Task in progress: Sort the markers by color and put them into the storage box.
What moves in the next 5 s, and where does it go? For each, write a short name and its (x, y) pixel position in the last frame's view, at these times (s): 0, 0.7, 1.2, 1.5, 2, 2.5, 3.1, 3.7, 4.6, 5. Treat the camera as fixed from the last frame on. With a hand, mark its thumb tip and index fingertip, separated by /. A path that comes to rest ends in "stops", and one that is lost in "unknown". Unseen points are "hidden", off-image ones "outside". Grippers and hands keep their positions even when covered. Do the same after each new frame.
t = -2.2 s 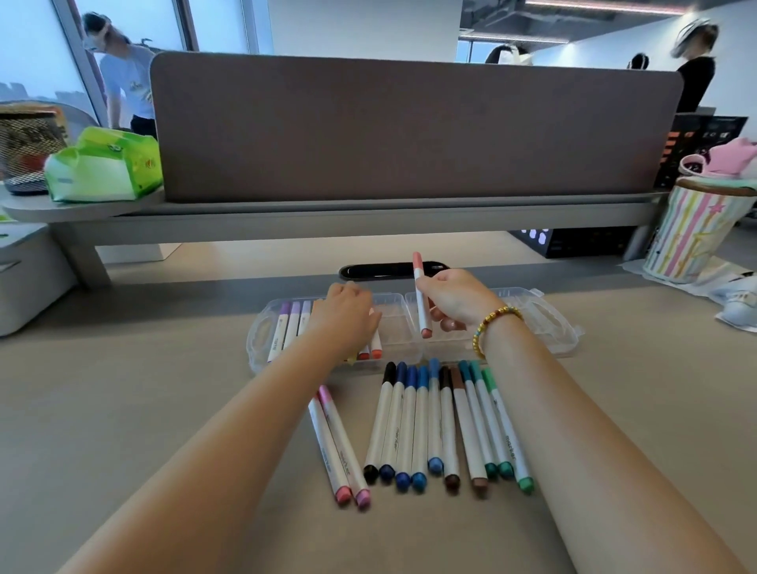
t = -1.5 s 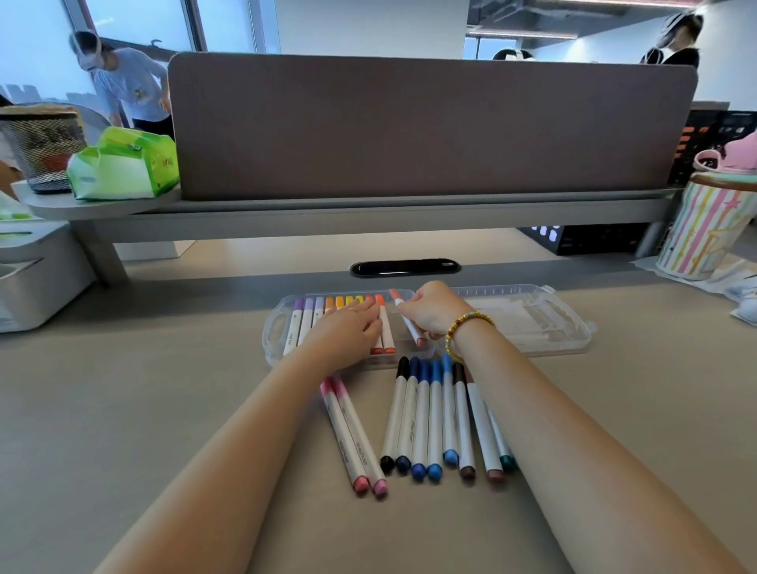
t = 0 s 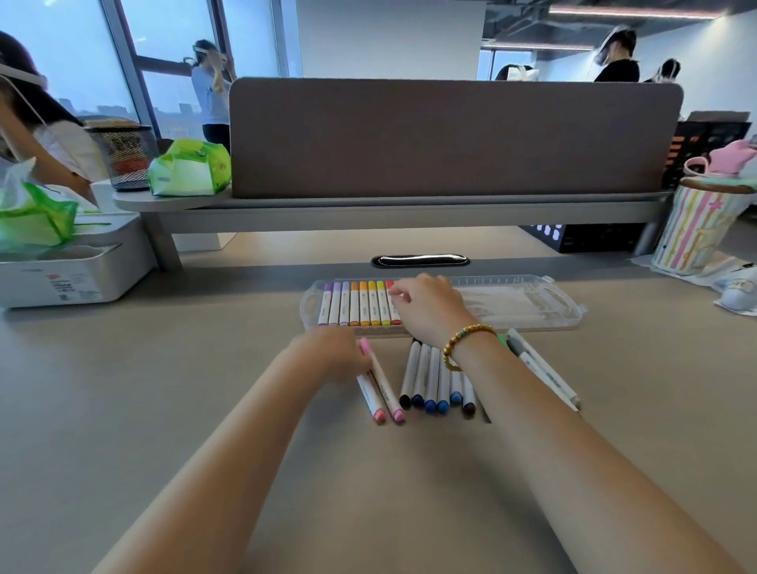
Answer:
coral-capped marker: (393, 304) (418, 297) stops
rose pink marker: (368, 391) (339, 299) (417, 283) (424, 294) (429, 305) (427, 297) stops
light pink marker: (382, 381) (378, 379) (471, 295) (471, 283) (468, 289) (460, 294) (430, 303) (429, 301) (438, 295) (438, 295)
black marker: (410, 374) (410, 374) (410, 374) (410, 374) (410, 374) (410, 374) (410, 374) (410, 374) (382, 369) (379, 364)
left hand: (367, 343)/(349, 360) (346, 273)/(330, 303) (423, 263)/(406, 289) (418, 281)/(414, 265) (428, 295)/(415, 284) (421, 305)/(421, 283) (417, 294)/(416, 280) (418, 298)/(419, 288) (397, 353)/(385, 355) (396, 350)/(377, 355)
right hand: (396, 289)/(390, 288) (359, 357)/(376, 356) (461, 281)/(470, 298) (462, 271)/(468, 290) (461, 275)/(464, 293) (451, 279)/(457, 298) (427, 288)/(435, 298) (427, 295)/(446, 284) (409, 347)/(429, 338) (421, 348)/(426, 341)

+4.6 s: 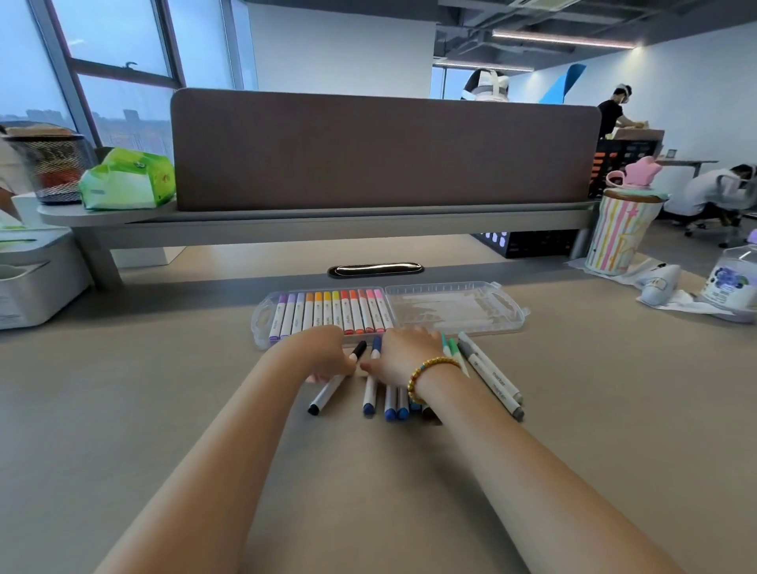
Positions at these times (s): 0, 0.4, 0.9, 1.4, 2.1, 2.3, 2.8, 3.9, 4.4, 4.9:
black marker: (337, 379) (335, 374) (369, 319) (403, 299) (402, 312) stops
navy blue marker: (373, 376) (386, 379) (433, 327) (437, 281) (433, 283) (433, 286) (413, 308) stops
left hand: (352, 362)/(340, 365) (351, 360)/(332, 366) (372, 299)/(363, 317) (400, 287)/(392, 302) (400, 315)/(396, 290) (393, 317)/(396, 290) (396, 299)/(395, 289) (398, 305)/(402, 298) (394, 317)/(394, 307) (398, 313)/(395, 309)
right hand: (364, 355)/(384, 346) (375, 356)/(381, 349) (417, 312)/(431, 333) (432, 270)/(429, 281) (427, 274)/(430, 284) (425, 277)/(428, 288) (408, 296)/(414, 302) (411, 303)/(410, 307) (419, 317)/(404, 310) (410, 313)/(399, 312)

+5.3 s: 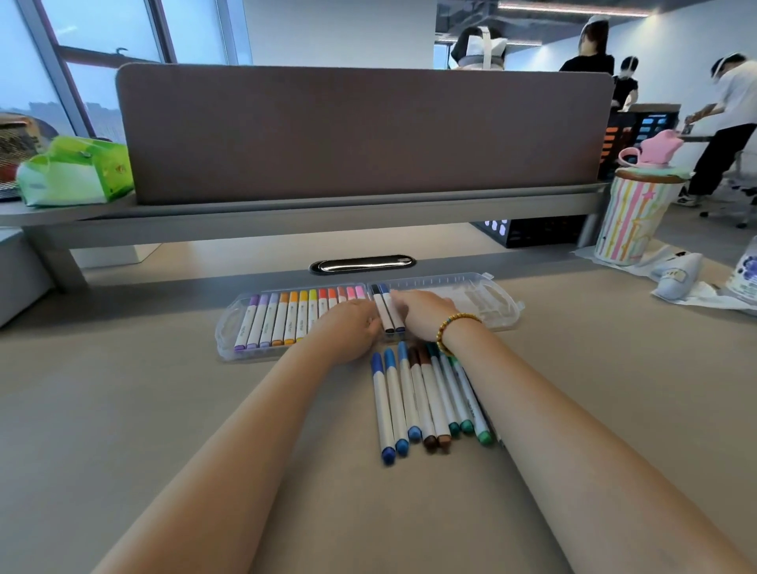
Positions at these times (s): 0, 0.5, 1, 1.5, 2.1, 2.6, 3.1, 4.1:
royal blue marker: (382, 407) (381, 408) (340, 377) (342, 344) (411, 293) (405, 307) (410, 316) (401, 302)
bright blue marker: (396, 401) (396, 401) (396, 401) (389, 403) (453, 294) (428, 288) (437, 282) (409, 306)
left hand: (379, 317)/(377, 316) (382, 365)/(356, 375) (360, 341)/(335, 357) (338, 311)/(336, 327) (396, 273)/(393, 295) (392, 280)/(383, 289) (411, 304)/(401, 285) (396, 303)/(394, 287)
right hand: (401, 315)/(388, 305) (406, 320)/(407, 334) (383, 351)/(393, 349) (366, 371)/(375, 356) (446, 276)/(444, 295) (422, 267)/(418, 287) (433, 269)/(429, 282) (405, 295)/(405, 308)

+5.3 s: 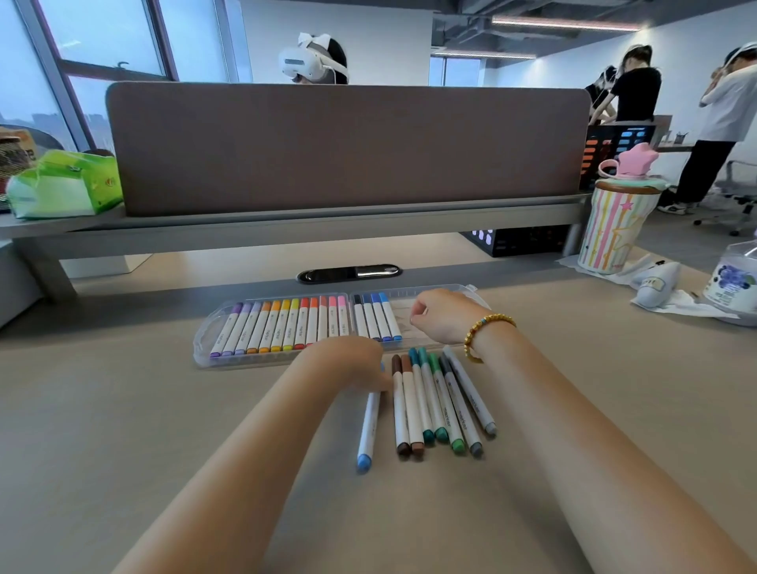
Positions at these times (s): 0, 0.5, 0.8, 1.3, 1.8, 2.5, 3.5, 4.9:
light blue marker: (371, 421) (344, 369) (332, 353) (378, 308) (399, 306) (402, 310) stops
dark brown marker: (400, 406) (400, 406) (396, 410) (439, 315) (430, 287) (428, 286) (403, 312) (415, 316)
light brown marker: (412, 404) (412, 404) (412, 404) (412, 404) (412, 404) (412, 404) (412, 404) (374, 401)
left hand: (387, 372)/(368, 368) (350, 328)/(339, 344) (337, 313)/(332, 329) (376, 285)/(373, 300) (397, 287)/(389, 295) (418, 323)/(401, 296) (395, 308)/(394, 295) (399, 369)/(381, 370)
right hand: (413, 314)/(411, 322) (383, 361)/(398, 357) (375, 377)/(384, 368) (434, 290)/(430, 307) (426, 279)/(424, 288) (431, 282)/(423, 284) (404, 296)/(400, 304) (412, 356)/(428, 358)

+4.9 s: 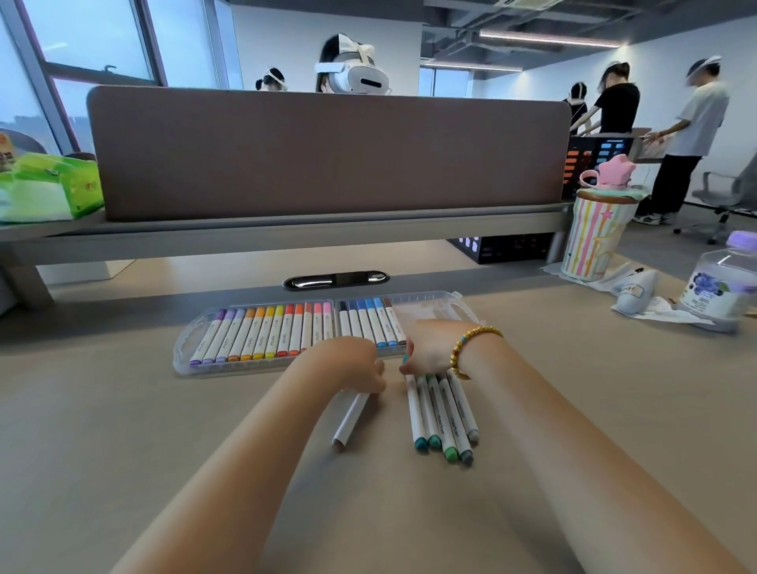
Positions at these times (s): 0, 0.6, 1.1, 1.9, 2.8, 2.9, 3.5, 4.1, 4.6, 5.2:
light brown marker: (358, 408) (350, 357) (398, 312) (395, 311) (408, 325) stops
dark teal marker: (414, 405) (413, 396) (446, 301) (437, 289) (433, 294) (435, 293) (432, 305) (415, 314) (415, 321) (414, 322)
left hand: (384, 376)/(366, 377) (357, 318)/(352, 338) (397, 283)/(400, 296) (407, 293)/(387, 270) (398, 295)/(394, 294) (398, 297)/(392, 289) (410, 316)/(402, 298) (400, 313)/(396, 293) stops
right hand: (396, 362)/(413, 365) (387, 358)/(400, 364) (438, 277)/(429, 296) (436, 263)/(424, 277) (432, 268)/(421, 283) (434, 267)/(422, 281) (424, 283)/(422, 295) (406, 291)/(413, 297) (412, 297)/(410, 298) (414, 312)/(405, 300)

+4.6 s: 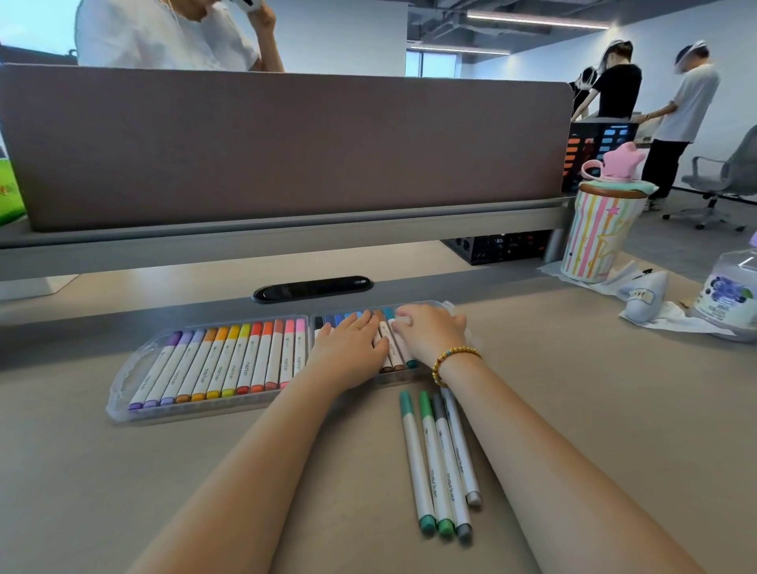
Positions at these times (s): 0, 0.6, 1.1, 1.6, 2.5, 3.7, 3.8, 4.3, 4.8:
dark teal marker: (401, 338) (400, 342) (399, 341) (398, 340) (402, 356) stops
sea green marker: (416, 462) (416, 462) (416, 462) (416, 462) (416, 462) (345, 398) (351, 388) (407, 325) (409, 331)
bright green marker: (435, 464) (435, 464) (435, 464) (435, 464) (435, 464) (430, 450) (427, 435) (460, 320) (452, 314)
left hand: (383, 332)/(378, 306) (383, 334)/(378, 306) (385, 333)/(379, 306) (386, 335)/(379, 307) (395, 348)/(393, 337) (361, 356)/(355, 377) (370, 345)/(369, 368) (408, 298)/(402, 318) (413, 307)/(396, 321)
right hand: (397, 312)/(396, 311) (399, 329)/(389, 314) (394, 337)/(385, 317) (397, 328)/(388, 315) (428, 347)/(416, 352) (403, 411)/(417, 398) (402, 394)/(422, 403) (454, 292)/(457, 320) (450, 289)/(450, 313)

